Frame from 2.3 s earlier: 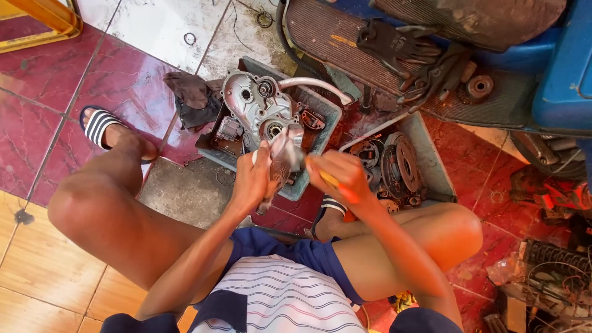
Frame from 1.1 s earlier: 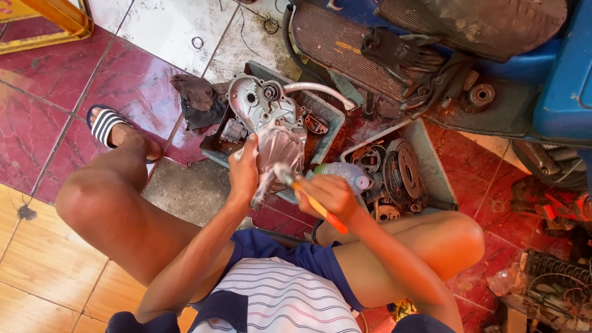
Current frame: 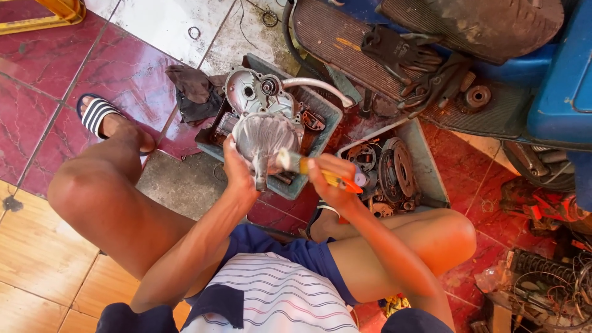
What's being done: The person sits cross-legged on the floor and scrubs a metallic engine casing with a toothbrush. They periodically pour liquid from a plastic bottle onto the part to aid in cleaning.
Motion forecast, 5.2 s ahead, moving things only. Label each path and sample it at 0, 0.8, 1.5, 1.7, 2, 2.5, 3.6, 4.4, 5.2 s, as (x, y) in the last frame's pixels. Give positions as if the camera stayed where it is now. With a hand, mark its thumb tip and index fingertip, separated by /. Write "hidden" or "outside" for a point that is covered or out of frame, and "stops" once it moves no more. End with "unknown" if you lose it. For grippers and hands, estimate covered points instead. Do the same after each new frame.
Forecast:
round metal engine cover: (266, 142) (262, 140) (264, 138) (262, 137) (261, 133) (259, 134) (283, 156) (289, 157) (292, 166)
orange-handled brush: (319, 171) (295, 178) (326, 173) (311, 192) (317, 185) (321, 188) (331, 163) (320, 187) (342, 153)
left hand: (234, 113)/(245, 131) (229, 131)/(240, 133) (228, 125)/(245, 122) (224, 126)/(243, 123) (227, 121)/(244, 116) (240, 118)/(249, 116) (259, 137)/(274, 153) (267, 149)/(275, 183) (276, 160)/(275, 192)
right hand: (312, 162)/(305, 171) (294, 179)/(287, 174) (317, 170)/(311, 158) (297, 189)/(293, 174) (309, 176)/(303, 160) (310, 182)/(307, 168) (322, 155)/(316, 152) (305, 179)/(296, 170) (338, 139)/(324, 159)

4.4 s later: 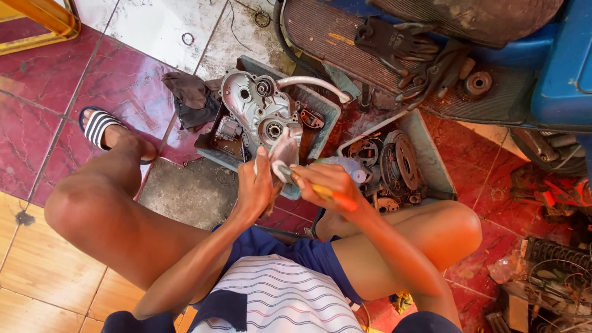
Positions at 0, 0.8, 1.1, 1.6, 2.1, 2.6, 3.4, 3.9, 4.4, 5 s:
round metal engine cover: (283, 157) (287, 166) (284, 163) (281, 156) (274, 152) (281, 135) (287, 130) (284, 128) (280, 130) (276, 134)
orange-handled brush: (314, 186) (335, 149) (333, 152) (310, 200) (332, 155) (340, 132) (315, 137) (319, 129) (285, 146) (279, 145)
left hand: (260, 151)/(271, 184) (269, 162)/(272, 193) (256, 159)/(272, 188) (255, 151)/(264, 184) (251, 137)/(267, 164) (221, 126)/(241, 125) (318, 163)/(267, 100) (246, 125)/(276, 105) (239, 128)/(274, 129) (237, 130)/(273, 131)
right hand: (299, 178)/(289, 170) (329, 136)/(318, 157) (332, 141)/(318, 149) (291, 188)/(282, 186) (320, 146)/(313, 137) (316, 124)/(310, 138) (303, 130)/(298, 137) (311, 121)/(301, 108) (277, 148)/(267, 136) (262, 147)/(258, 139)

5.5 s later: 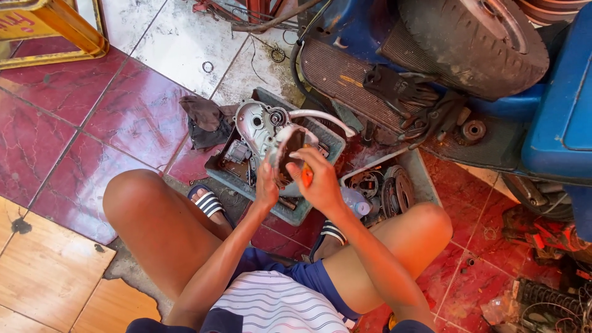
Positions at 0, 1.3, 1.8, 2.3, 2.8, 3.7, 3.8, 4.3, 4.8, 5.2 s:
round metal engine cover: (290, 157) (284, 164) (287, 165) (281, 164) (279, 164) (289, 158) (288, 157) (292, 155) (290, 155) (285, 150)
orange-handled brush: (306, 168) (301, 172) (309, 171) (309, 176) (309, 182) (313, 163) (304, 170) (296, 175) (296, 181) (295, 194)
left hand: (266, 170)/(279, 151) (274, 156)/(261, 162) (284, 156)/(264, 157) (290, 171)/(275, 160) (266, 155)/(260, 160) (279, 172)/(275, 141) (282, 172)/(275, 144) (280, 167)/(276, 142) (289, 152)/(283, 151) (284, 145)/(265, 138)
right hand: (287, 165)/(290, 158) (294, 169)/(299, 168) (303, 166)/(309, 155) (301, 172)/(302, 162) (298, 177)/(299, 166) (308, 160)/(310, 155) (298, 165)/(303, 157) (285, 172)/(284, 163) (290, 171)/(292, 156) (287, 184)/(292, 169)

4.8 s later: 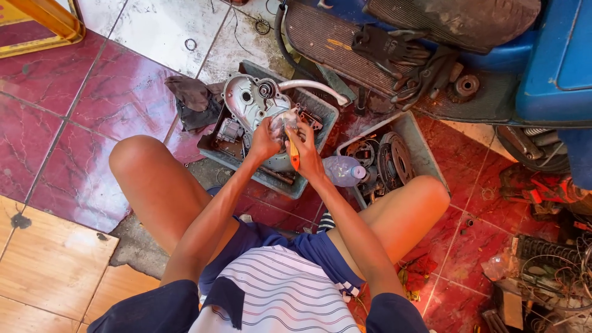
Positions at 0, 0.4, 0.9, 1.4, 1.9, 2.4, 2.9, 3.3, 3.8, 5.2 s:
round metal engine cover: (285, 127) (280, 122) (287, 124) (289, 128) (290, 127) (290, 127) (289, 128) (290, 123) (291, 126) (278, 117)
orange-handled brush: (293, 150) (293, 164) (313, 140) (308, 138) (305, 140) (299, 150) (312, 133) (304, 134) (294, 147) (306, 135)
left hand: (284, 123)/(277, 123) (278, 115)/(258, 111) (275, 114)/(271, 112) (280, 123)/(280, 118) (279, 125)/(282, 120) (272, 120)/(278, 130) (277, 123)/(281, 118) (275, 115)/(279, 115) (281, 118)/(282, 115) (265, 115)/(258, 123)
right hand: (286, 141)/(286, 125) (284, 156)/(288, 139) (308, 139)/(311, 127) (303, 137)/(304, 123) (299, 139)/(299, 127) (292, 151)/(289, 141) (308, 132)/(310, 120) (296, 130)/(294, 123) (288, 144)/(291, 131) (298, 130)/(298, 121)

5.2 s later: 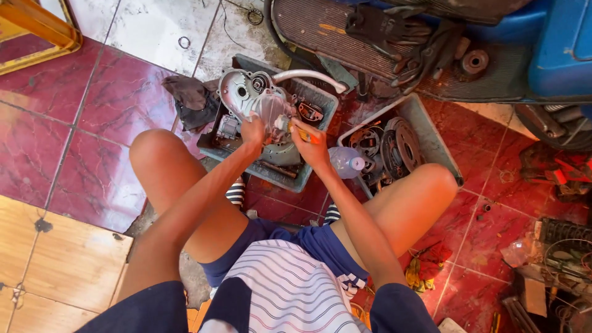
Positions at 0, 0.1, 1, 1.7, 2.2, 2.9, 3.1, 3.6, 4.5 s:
round metal engine cover: (273, 113) (271, 114) (275, 122) (276, 126) (276, 122) (274, 114) (270, 113) (272, 114) (275, 110)
orange-handled brush: (299, 131) (301, 131) (296, 152) (307, 141) (305, 147) (287, 135) (286, 129) (285, 128) (282, 140)
left hand: (258, 113)/(253, 121) (265, 109)/(256, 119) (254, 116)/(258, 126) (257, 123)/(257, 132) (262, 118)/(262, 132) (253, 114)/(249, 117) (253, 112)/(247, 115) (260, 108)/(258, 110) (253, 106)/(253, 106)
right hand: (290, 127)/(290, 117) (298, 125)/(296, 116) (285, 150)/(284, 140) (298, 139)/(297, 130) (298, 144)/(295, 133) (276, 133)/(276, 119) (279, 126)/(274, 113) (278, 128)/(275, 113) (274, 140)/(267, 127)

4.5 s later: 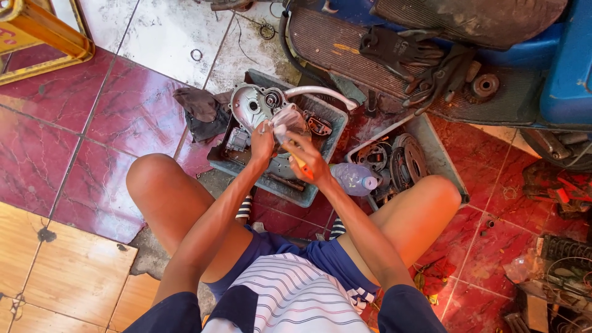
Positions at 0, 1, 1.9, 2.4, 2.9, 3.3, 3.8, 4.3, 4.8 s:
orange-handled brush: (296, 157) (302, 152) (298, 149) (305, 141) (302, 149) (297, 148) (300, 156) (297, 165) (299, 153)
right hand: (288, 156)/(281, 144) (296, 148)/(293, 131) (290, 147)/(288, 131) (303, 141)/(303, 125) (289, 145)/(287, 129) (293, 149)/(291, 131) (290, 154)/(286, 138) (286, 164)/(280, 150) (290, 152)/(286, 136)

